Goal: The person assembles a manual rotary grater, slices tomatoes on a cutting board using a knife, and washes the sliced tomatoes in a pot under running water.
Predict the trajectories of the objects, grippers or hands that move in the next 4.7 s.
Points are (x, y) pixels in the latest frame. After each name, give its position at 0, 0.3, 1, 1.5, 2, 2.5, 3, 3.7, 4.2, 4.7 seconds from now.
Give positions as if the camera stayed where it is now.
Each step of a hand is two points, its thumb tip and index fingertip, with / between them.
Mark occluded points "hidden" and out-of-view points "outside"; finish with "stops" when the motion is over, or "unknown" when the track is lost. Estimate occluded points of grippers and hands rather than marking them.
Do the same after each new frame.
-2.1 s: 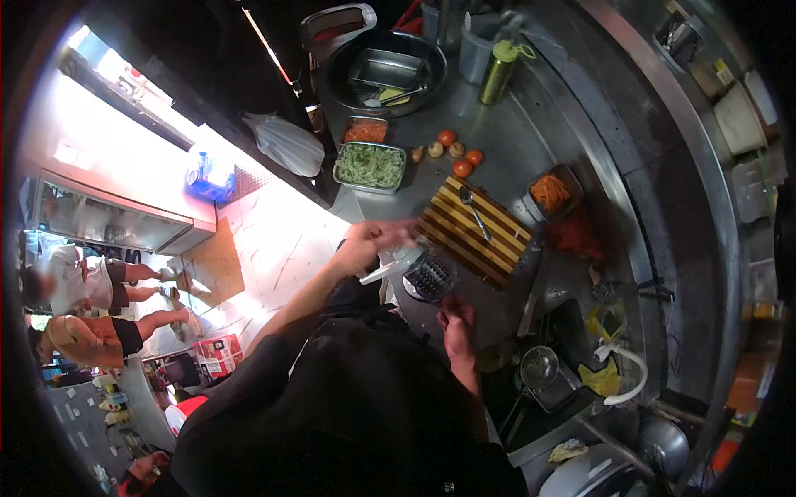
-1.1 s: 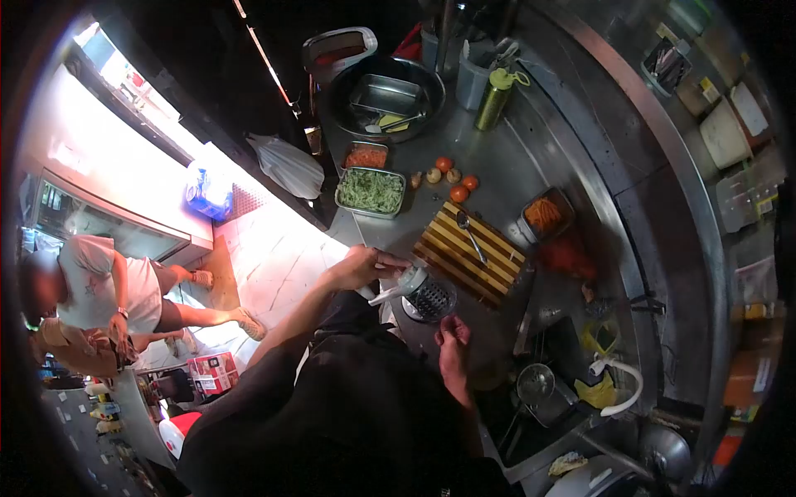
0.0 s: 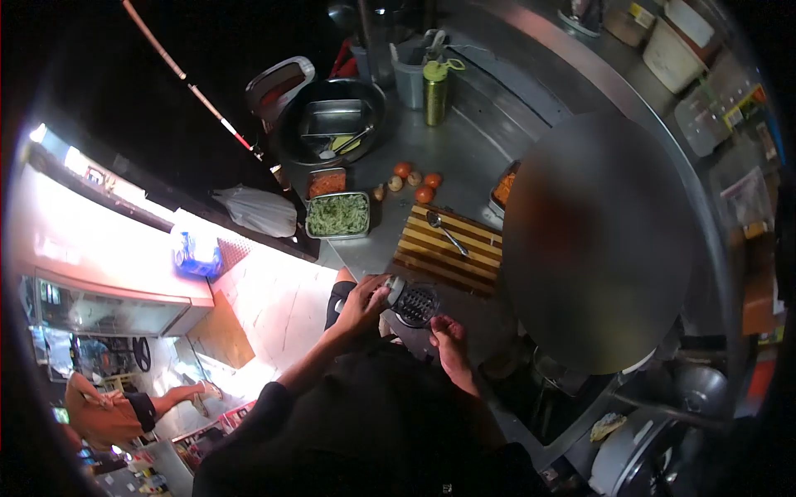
white-handled kitchen knife: (523, 305) (523, 305) (523, 305) (513, 302) (505, 313) (458, 312) (471, 283) (471, 281) (518, 292) (514, 277)
red tomato: (424, 195) (424, 195) (424, 195) (424, 195) (424, 195) (420, 199) (415, 205) (431, 220) (500, 296) (481, 261)
left hand: (385, 289)/(389, 279) (384, 293)/(385, 277) (378, 287)/(380, 286) (375, 289)/(378, 280) (398, 211)/(398, 207) (430, 199)/(430, 187) (424, 214)/(424, 202) (437, 232)/(433, 210) (499, 292)/(505, 286) (479, 253)/(485, 253)
right hand: (432, 320)/(432, 324) (438, 323)/(434, 321) (523, 311)/(533, 307) (497, 323)/(507, 319) (487, 337)/(498, 325) (456, 323)/(464, 323) (466, 298)/(477, 297) (483, 325)/(487, 314) (515, 329)/(522, 315) (517, 312)/(523, 298)

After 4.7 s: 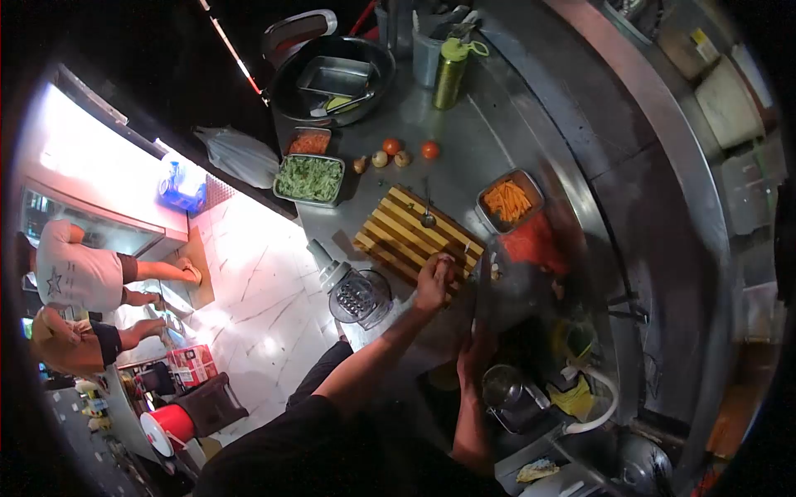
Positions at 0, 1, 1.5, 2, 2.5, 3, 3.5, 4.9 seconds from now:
white-handled kitchen knife: (479, 296) (470, 331) hidden hidden hidden hidden hidden hidden
red tomato: (430, 150) (430, 150) (447, 157) (465, 237) (459, 241) (446, 214) hidden (452, 249)
red tomato: (392, 147) (392, 147) (392, 147) (392, 147) (392, 147) (392, 147) hidden (457, 224)
left hand: (445, 260)/(452, 261) (443, 262)/(432, 252) (433, 260)/(438, 263) (443, 271)/(436, 254) stops
right hand: (472, 334)/(482, 320) (438, 174)/(442, 169) (440, 158)/(443, 149) (476, 236)/(465, 221) (468, 232)/(456, 223) (442, 196)/(443, 202) (380, 145)/(389, 138) (458, 224)/(458, 214)

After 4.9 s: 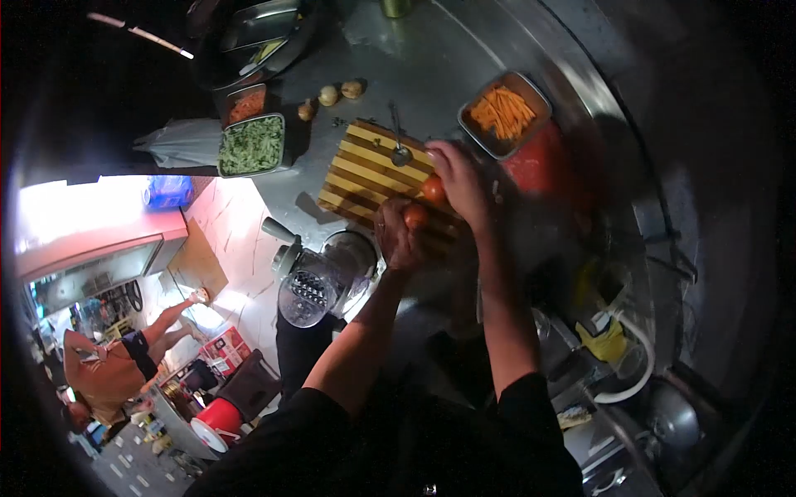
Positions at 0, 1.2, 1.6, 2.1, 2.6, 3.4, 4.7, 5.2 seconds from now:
white-handled kitchen knife: hidden (412, 217) (426, 245) (406, 227) (416, 238) (449, 304) (471, 299) (467, 310)
red tomato: (414, 216) (405, 222) (403, 223) (402, 223) (409, 213) (395, 219) stops
red tomato: (433, 189) (433, 189) (433, 189) (433, 189) (433, 189) hidden (434, 246) (442, 253)
red tomato: (438, 155) (439, 137) stops
left hand: (421, 218)/(409, 200) (406, 216)/(399, 212) (410, 215)/(401, 212) (408, 215)/(398, 211) (407, 215)/(400, 210) (453, 208)/(451, 180) (434, 260)/(428, 233) (444, 255)/(442, 240)
right hand: (433, 158)/(433, 144) (439, 265)/(442, 253) (455, 300)/(458, 280) (433, 280)/(436, 257) (438, 277)/(438, 266) (461, 345)/(469, 331) (466, 337)/(476, 320) (463, 342)/(475, 317)

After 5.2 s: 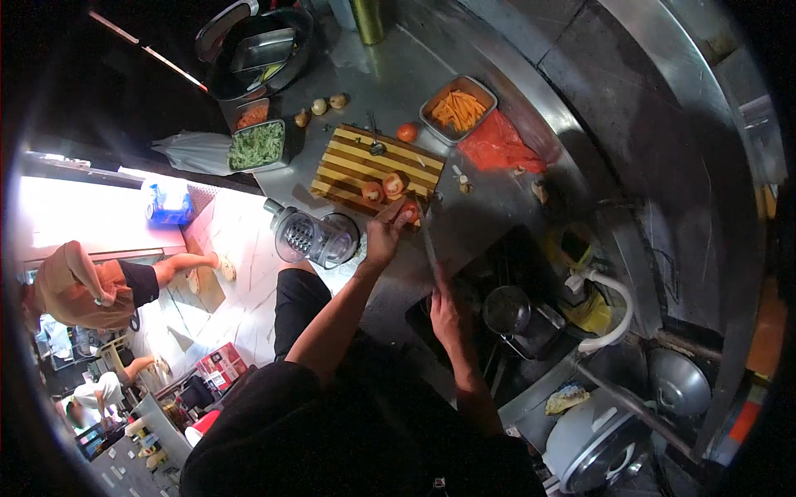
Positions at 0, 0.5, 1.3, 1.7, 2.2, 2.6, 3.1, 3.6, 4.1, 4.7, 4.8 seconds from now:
white-handled kitchen knife: (430, 248) (423, 246) (419, 245) (412, 243) (420, 261) (429, 277) (447, 257) (437, 242) (438, 246) (434, 208) (433, 206)
red tomato: (409, 212) (411, 211) (409, 210) (414, 211) (446, 229) stops
red tomato: (407, 133) (407, 133) (407, 133) (407, 133) (407, 133) (416, 134) (422, 197) (421, 192) (422, 189) stops
left hand: (412, 215)/(410, 205) (411, 214)/(407, 206) (409, 211)/(405, 205) (406, 204)/(405, 201) (415, 155)/(408, 140) (423, 146)/(419, 130) (413, 206)/(420, 185) (411, 205)/(416, 184) (420, 200)/(424, 178) (406, 182)/(404, 175) (411, 183)/(409, 180)
right hand: (435, 291)/(441, 263) (433, 293)/(436, 261) (415, 294)/(422, 259) (407, 283)/(416, 255) (415, 301)/(429, 271) (424, 317)/(433, 298) (441, 292)/(451, 270) (435, 283)/(446, 259) (434, 285)/(446, 260) (425, 261)/(434, 236) (425, 261)/(433, 234)

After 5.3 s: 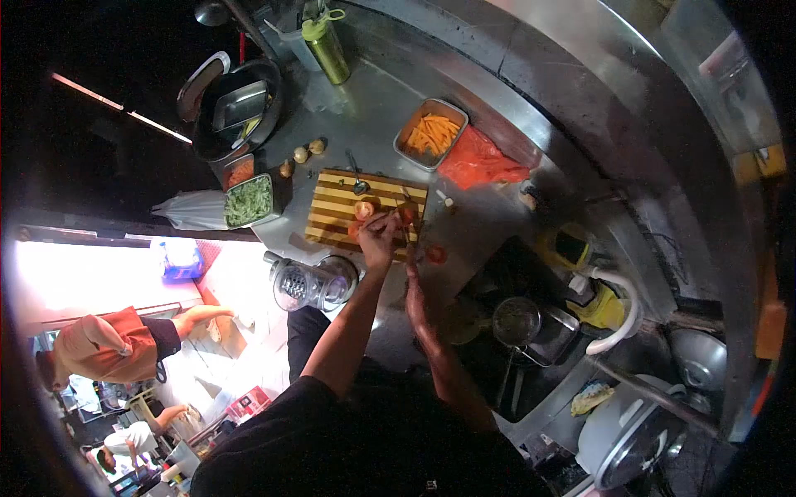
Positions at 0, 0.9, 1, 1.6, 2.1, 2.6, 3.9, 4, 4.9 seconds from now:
white-handled kitchen knife: (408, 239) (479, 262) (484, 243) hidden hidden (451, 249) stops
red tomato: (353, 231) (353, 231) (353, 231) (344, 233) hidden hidden (375, 338) (373, 341) (353, 395)
left hand: (393, 219)/(393, 216) (404, 226)/(390, 208) (402, 244)/(387, 219) (379, 248)/(355, 227) (373, 230)/(354, 219) (411, 313)/(409, 305) (383, 350)/(382, 325) (379, 350)/(378, 327) (354, 403)/(350, 383)
right hand: (412, 279)/(419, 252) (463, 304)/(477, 279) (467, 291)/(483, 267) (431, 262)/(440, 241) (413, 287)/(421, 263) (561, 312)/(553, 302) (555, 297)/(551, 305) (548, 300)/(543, 307) (556, 315)/(553, 315)

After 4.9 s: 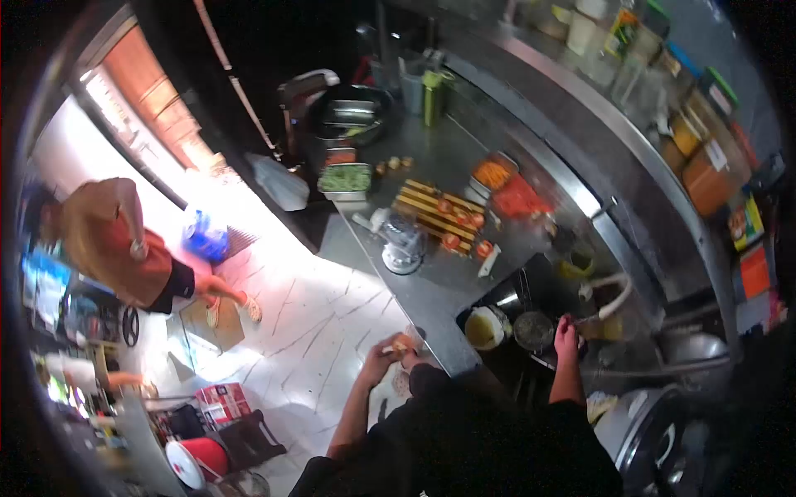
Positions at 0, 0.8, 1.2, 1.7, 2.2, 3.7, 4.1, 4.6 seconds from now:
red tomato: (403, 344) (576, 336) (569, 332) (567, 322) (569, 322) (568, 329) (538, 302) (438, 215)
left hand: (402, 353)/(402, 335) (576, 334)/(578, 333) (573, 327)/(570, 323) (570, 318)/(573, 316) (574, 319)/(578, 314) (541, 321)/(547, 315) (532, 289)/(534, 288) (439, 214)/(431, 207)
right hand: (570, 317)/(568, 316) (588, 337)/(580, 330) (579, 332)/(573, 327) (571, 325)/(564, 324) (570, 324)/(568, 325) (567, 324)/(568, 324) (544, 294)/(541, 290) (482, 248)/(484, 240)

